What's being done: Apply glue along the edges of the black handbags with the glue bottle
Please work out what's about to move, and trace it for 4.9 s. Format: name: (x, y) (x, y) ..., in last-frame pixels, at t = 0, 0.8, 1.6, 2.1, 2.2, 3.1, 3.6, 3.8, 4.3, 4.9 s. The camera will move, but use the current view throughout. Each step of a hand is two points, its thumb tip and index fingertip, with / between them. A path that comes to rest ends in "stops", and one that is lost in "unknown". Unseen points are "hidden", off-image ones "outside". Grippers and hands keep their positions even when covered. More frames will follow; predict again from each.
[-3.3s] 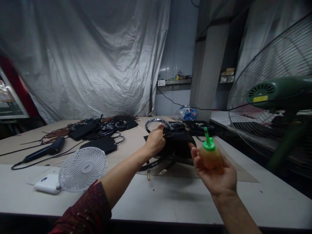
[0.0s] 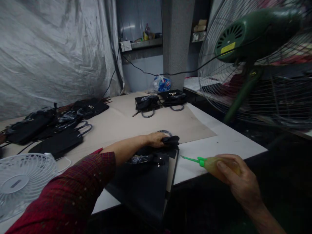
glue bottle with green nozzle: (219, 167) (203, 152) (202, 150) (201, 151) (200, 151) (201, 158) (200, 160) (202, 166) (202, 177) (201, 181)
black handbag with plastic-wrapped handles: (146, 177) (148, 181) (148, 182) (149, 181) (149, 181) (150, 183) (149, 182) stops
right hand: (218, 162)/(220, 158) (200, 149)/(202, 147) (199, 147)/(201, 146) (197, 149)/(199, 148) (197, 148)/(199, 148) (197, 155)/(198, 154) (197, 159)/(197, 157) (198, 163)/(197, 161) (198, 174)/(195, 170) (200, 181)/(198, 177)

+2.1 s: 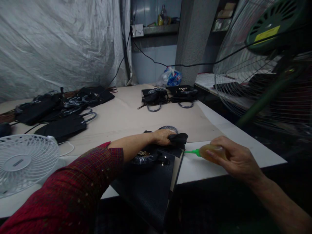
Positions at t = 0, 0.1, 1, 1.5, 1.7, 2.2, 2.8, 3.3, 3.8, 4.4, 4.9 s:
glue bottle with green nozzle: (212, 153) (210, 153) (211, 161) (210, 163) (211, 170) (211, 181) (210, 187) (214, 199) (213, 207) (216, 209) (224, 183)
right hand: (207, 151)/(209, 149) (208, 150)/(209, 149) (207, 158)/(208, 156) (206, 162)/(207, 160) (207, 166)/(206, 164) (206, 178)/(203, 173) (209, 186)/(207, 181) (211, 196)/(207, 189) (210, 206)/(206, 197) (211, 206)/(208, 197) (219, 179)/(221, 172)

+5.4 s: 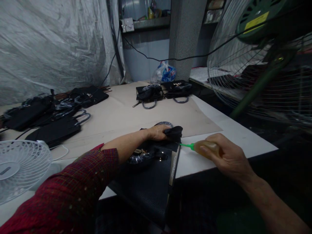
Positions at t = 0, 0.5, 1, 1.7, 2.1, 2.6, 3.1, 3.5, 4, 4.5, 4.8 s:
glue bottle with green nozzle: (206, 149) (245, 182) (217, 178) (210, 175) (210, 170) (210, 178) (211, 177) (238, 181) (234, 176) (203, 146) (203, 148)
black handbag with plastic-wrapped handles: (146, 175) (144, 157) (144, 156) (145, 161) (144, 164) (145, 171) (146, 171) (148, 142) (148, 153) (145, 153) (144, 152)
left hand: (172, 141)/(173, 138) (158, 125)/(165, 123) (154, 124)/(160, 122) (155, 131)/(159, 130) (153, 134)/(155, 134) (153, 135)/(155, 136) (154, 137)/(156, 139) (143, 120)/(141, 121) (143, 138)/(152, 139) (144, 141)/(156, 136) (144, 142)/(157, 136)
right hand: (202, 148)/(204, 146) (236, 176)/(244, 166) (214, 174)/(218, 167) (204, 173)/(206, 170) (203, 172)/(204, 169) (205, 179)/(208, 175) (204, 176)/(206, 173) (233, 173)/(235, 167) (232, 169)/(235, 164) (198, 144)/(201, 142) (199, 145)/(201, 143)

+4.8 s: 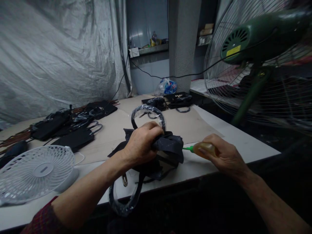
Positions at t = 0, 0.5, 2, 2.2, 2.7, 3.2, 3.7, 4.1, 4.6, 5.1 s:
glue bottle with green nozzle: (203, 150) (204, 153) (202, 160) (201, 163) (201, 170) (202, 172) (202, 168) (203, 170) (203, 169) (208, 170)
black handbag with plastic-wrapped handles: (152, 153) (152, 154) (152, 157) (151, 159) (150, 164) (151, 165) (152, 164) (152, 165) (151, 166) (151, 168)
left hand: (152, 145)/(162, 139) (152, 146)/(163, 141) (152, 151)/(162, 145) (151, 153)/(161, 147) (147, 161)/(157, 154) (147, 165)/(155, 160) (149, 169)/(154, 166) (149, 173)/(153, 170) (149, 175)/(152, 173) (147, 180)/(152, 176)
right hand: (199, 148)/(201, 147) (201, 152)/(203, 149) (198, 159)/(200, 157) (198, 161)/(199, 159) (198, 165)/(200, 164) (197, 169)/(198, 167) (198, 163)/(202, 165) (199, 164)/(202, 165) (200, 166)/(202, 165) (202, 165)/(205, 165)

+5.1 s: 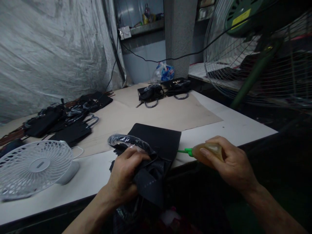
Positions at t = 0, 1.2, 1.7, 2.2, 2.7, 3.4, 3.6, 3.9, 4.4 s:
glue bottle with green nozzle: (207, 153) (205, 179) (202, 164) (204, 160) (203, 157) (209, 195) (206, 188) (209, 194) (210, 198)
right hand: (201, 149)/(204, 149) (200, 172)/(199, 167) (199, 162)/(201, 160) (199, 158)/(201, 155) (200, 156)/(202, 151) (202, 188)/(199, 178) (201, 187)/(200, 178) (203, 192)/(201, 183) (206, 202)/(204, 191)

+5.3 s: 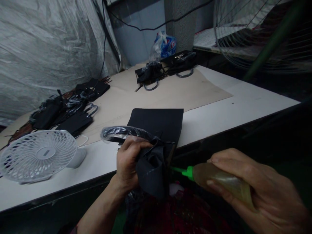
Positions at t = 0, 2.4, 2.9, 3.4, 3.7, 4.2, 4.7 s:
glue bottle with green nozzle: (220, 182) hidden (241, 72) (211, 93) (188, 105) (178, 107) (182, 109)
black handbag with plastic-wrapped handles: (151, 143) (145, 92) (177, 124) (171, 132) (157, 127) (151, 131) (143, 119)
left hand: (150, 148)/(152, 147) (160, 104)/(153, 111) (174, 170)/(158, 170) (164, 178)/(155, 173) (162, 159)/(154, 159) (137, 157)/(153, 143) (129, 130)/(127, 129)

